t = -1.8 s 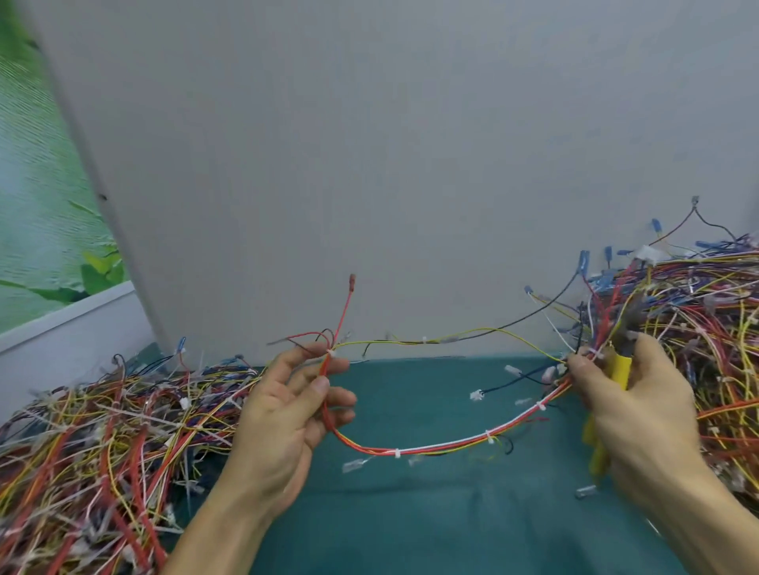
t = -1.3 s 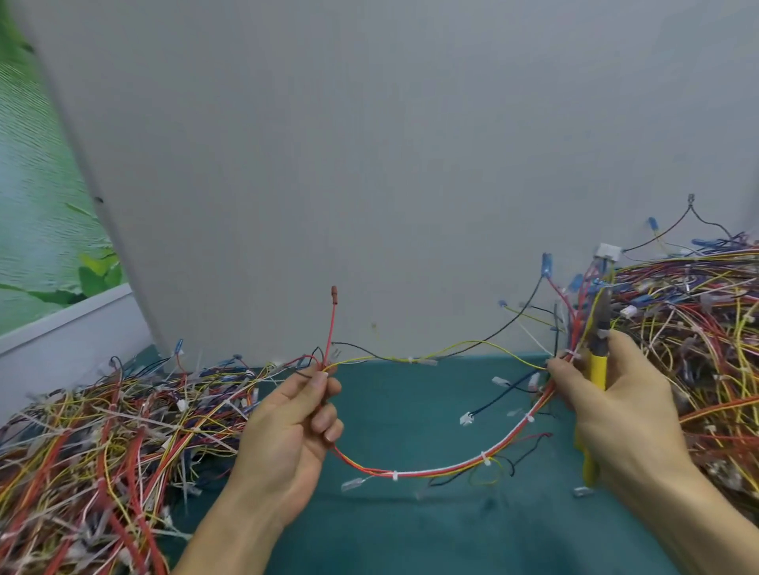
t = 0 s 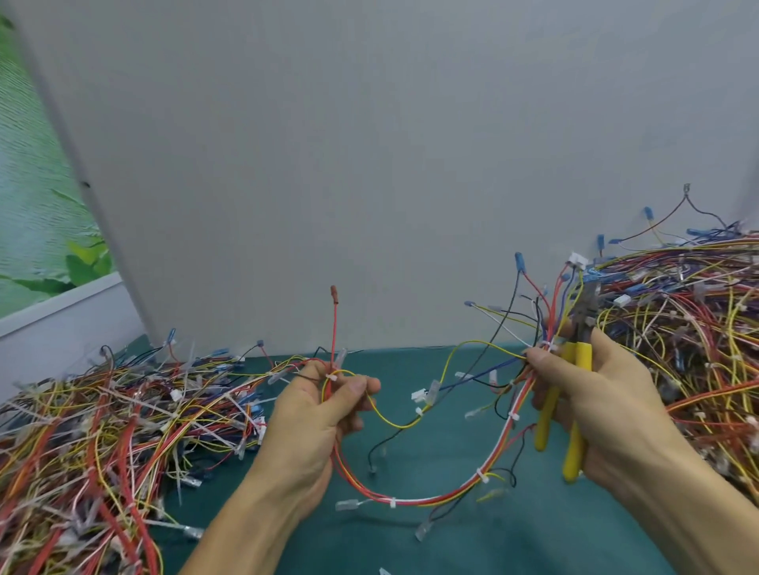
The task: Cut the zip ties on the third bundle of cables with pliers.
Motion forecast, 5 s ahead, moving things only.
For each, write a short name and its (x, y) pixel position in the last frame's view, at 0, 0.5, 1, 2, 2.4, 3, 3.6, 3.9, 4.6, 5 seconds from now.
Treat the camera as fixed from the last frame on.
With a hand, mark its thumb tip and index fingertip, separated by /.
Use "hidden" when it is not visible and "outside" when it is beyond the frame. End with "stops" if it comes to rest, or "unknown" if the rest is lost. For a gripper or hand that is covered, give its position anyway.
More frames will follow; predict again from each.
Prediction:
yellow-handled cutting pliers: (578, 362) (580, 368) (484, 405) (474, 425) (526, 391) (591, 366) (570, 378) (567, 380) (598, 366) (692, 278)
multicolored cable bundle with trimmed zip ties: (445, 497) (430, 483) (445, 568) (386, 565) (408, 502) (446, 441) (459, 464) (464, 456) (482, 463) (580, 413)
left hand: (365, 384)/(349, 378) (319, 366)/(331, 363) (350, 357)/(358, 362) (375, 365)/(390, 372) (290, 350)/(303, 351) (312, 367)/(321, 351) (312, 363)/(321, 348) (317, 365)/(324, 353) (338, 373)/(336, 372) (409, 416)/(409, 426)
right hand: (524, 348)/(539, 340) (533, 355)/(584, 303) (454, 406)/(464, 402) (438, 413)/(459, 420) (482, 374)/(495, 389) (546, 346)/(554, 329) (523, 381)/(522, 354) (538, 365)/(543, 370) (558, 342)/(557, 356) (641, 245)/(637, 256)

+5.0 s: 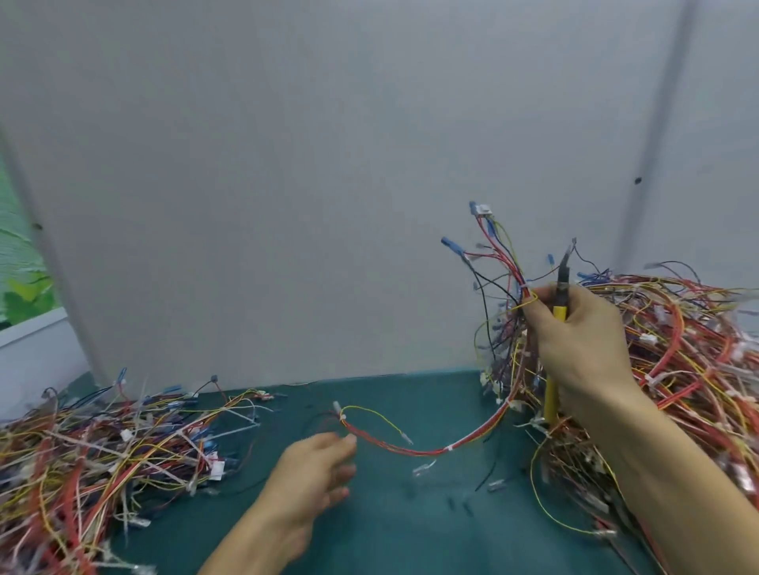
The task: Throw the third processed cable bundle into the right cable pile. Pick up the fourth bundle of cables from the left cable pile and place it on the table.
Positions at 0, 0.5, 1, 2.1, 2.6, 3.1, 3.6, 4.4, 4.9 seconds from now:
yellow-handled cutting pliers: (559, 318) (589, 284) (610, 259) (392, 487) (396, 495) (395, 500) (409, 468) (409, 451) (405, 453)
multicolored cable bundle with trimmed zip ties: (486, 427) (577, 379) (648, 341) hidden hidden hidden hidden hidden hidden
multicolored cable bundle with long zip ties: hidden hidden hidden hidden (153, 453) (137, 465) (150, 452) (230, 488) (239, 494)

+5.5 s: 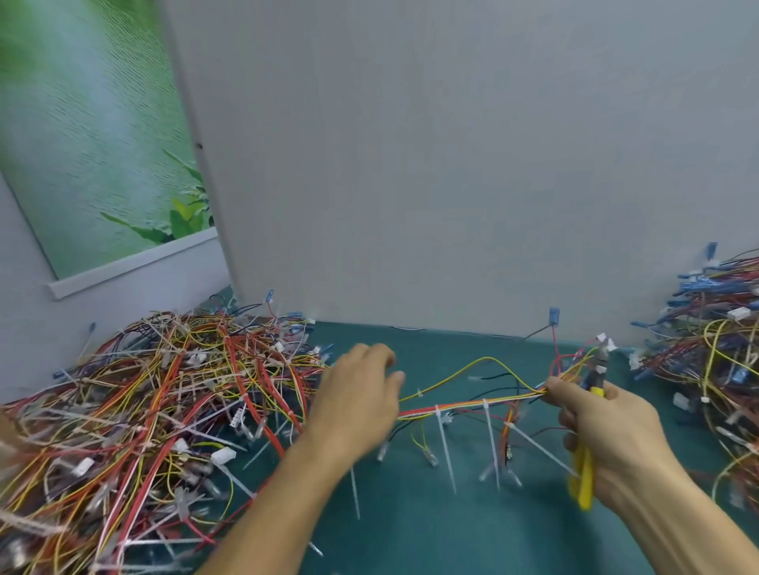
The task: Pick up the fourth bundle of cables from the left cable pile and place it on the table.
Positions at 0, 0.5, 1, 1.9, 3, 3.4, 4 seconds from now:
yellow-handled cutting pliers: (592, 403) (600, 386) (590, 387) (632, 381) (645, 403) (688, 393) (670, 391)
multicolored cable bundle with long zip ties: (433, 410) (422, 409) (415, 417) (428, 422) (463, 396) (490, 386) (485, 391)
left hand: (402, 363)/(395, 353) (338, 390)/(318, 409) (332, 476)/(309, 447) (312, 483)/(295, 442) (298, 425)/(261, 427) (312, 417)/(358, 395) (324, 427)/(337, 419)
right hand: (542, 380)/(550, 388) (552, 354)/(562, 367) (540, 362)/(547, 372) (576, 355)/(591, 360) (622, 334)/(636, 339) (661, 318)/(667, 326) (638, 314)/(662, 324)

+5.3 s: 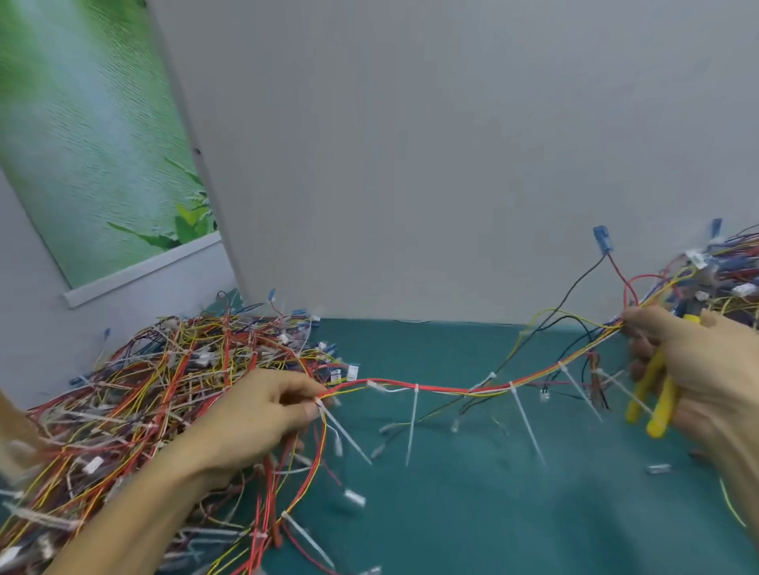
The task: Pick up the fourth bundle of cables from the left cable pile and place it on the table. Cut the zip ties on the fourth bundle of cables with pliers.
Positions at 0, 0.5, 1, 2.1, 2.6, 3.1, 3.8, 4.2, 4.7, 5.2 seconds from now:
yellow-handled cutting pliers: (666, 362) (703, 361) (742, 331) (678, 331) (661, 332) hidden hidden (630, 377) (636, 377) (583, 402)
multicolored cable bundle with long zip ties: (480, 390) (531, 317) (563, 335) (508, 383) (500, 387) hidden hidden (499, 507) (520, 513) (496, 552)
left hand: (316, 407)/(335, 407) (391, 250)/(411, 233) (451, 294)/(454, 283) (230, 463)/(225, 444) (383, 417)/(380, 413) unknown
right hand: (619, 303)/(642, 307) (695, 271)/(688, 284) outside (629, 305)/(635, 315) (612, 310)/(616, 322) unknown

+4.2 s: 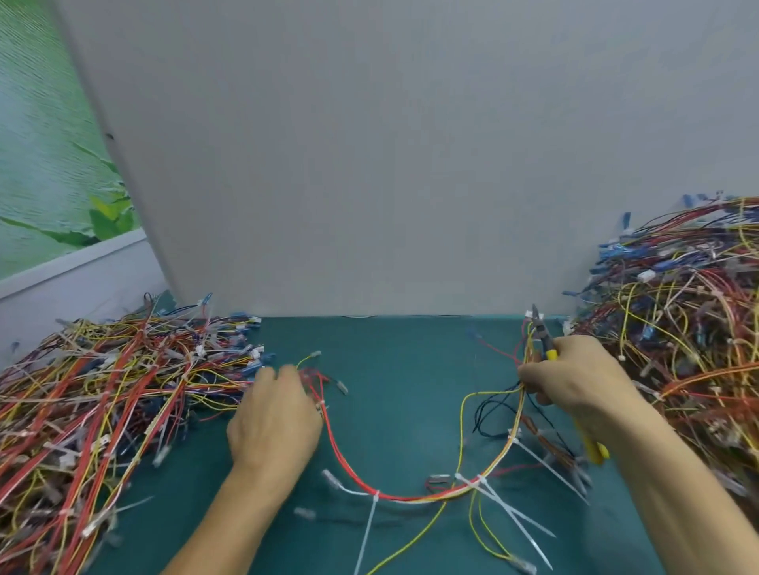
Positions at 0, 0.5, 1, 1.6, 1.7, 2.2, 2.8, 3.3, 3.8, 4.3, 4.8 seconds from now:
yellow-handled cutting pliers: (555, 360) (560, 360) (515, 387) (582, 371) (587, 358) (549, 373) (518, 434) (548, 432) (550, 406) (504, 455) (490, 462)
multicolored cable bundle with long zip ties: (439, 496) (459, 499) (437, 540) (429, 532) (429, 532) (429, 531) (422, 555) (403, 544) (417, 536) (386, 526) (373, 542)
left hand: (296, 390)/(292, 387) (469, 449)/(453, 452) (437, 333)/(436, 334) (387, 395)/(415, 384) (392, 393)/(415, 378) (296, 399)/(276, 435) (329, 437)/(325, 428) (317, 424)/(319, 405) (328, 422)/(313, 434) (307, 427)/(304, 420) (306, 446)/(309, 436)
right hand: (523, 372)/(529, 380) (536, 374)/(541, 377) (508, 405)/(515, 404) (535, 360)/(544, 372) (543, 345)/(542, 360) (509, 383)/(542, 399) (492, 448)/(513, 460) (501, 435)/(504, 450) (556, 417)/(524, 401) (489, 446)/(486, 450) (476, 457)/(485, 456)

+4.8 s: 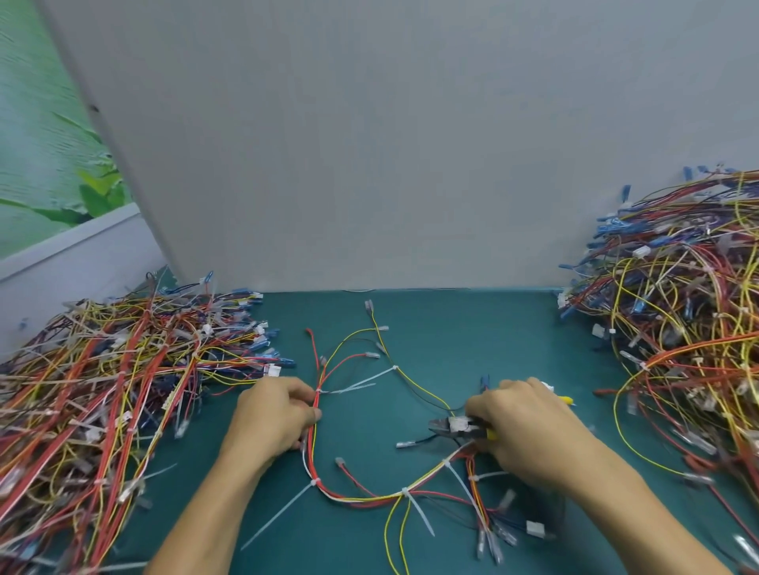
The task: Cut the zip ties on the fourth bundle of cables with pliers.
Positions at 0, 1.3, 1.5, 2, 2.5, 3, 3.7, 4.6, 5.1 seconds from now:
yellow-handled cutting pliers: (486, 428) (506, 411) (546, 384) (554, 408) (534, 410) (534, 433) (523, 441) (517, 444) (545, 424)
multicolored cable bundle with long zip ties: (379, 499) (391, 496) (394, 494) (403, 495) (407, 479) stops
left hand: (314, 416)/(317, 407) (323, 397)/(323, 385) (324, 397)/(319, 383) (417, 406)/(418, 388) (481, 432)/(479, 430) (456, 418)/(461, 424) (453, 415)/(459, 423) (454, 416)/(460, 427) (433, 410)/(441, 406)
right hand: (474, 423)/(482, 423) (473, 419)/(504, 420) (503, 382)/(518, 386) (535, 438)/(547, 401) (526, 417)/(534, 414) (537, 428)/(535, 426) (524, 451)/(517, 431) (518, 453)/(517, 431) (546, 426)/(533, 414)

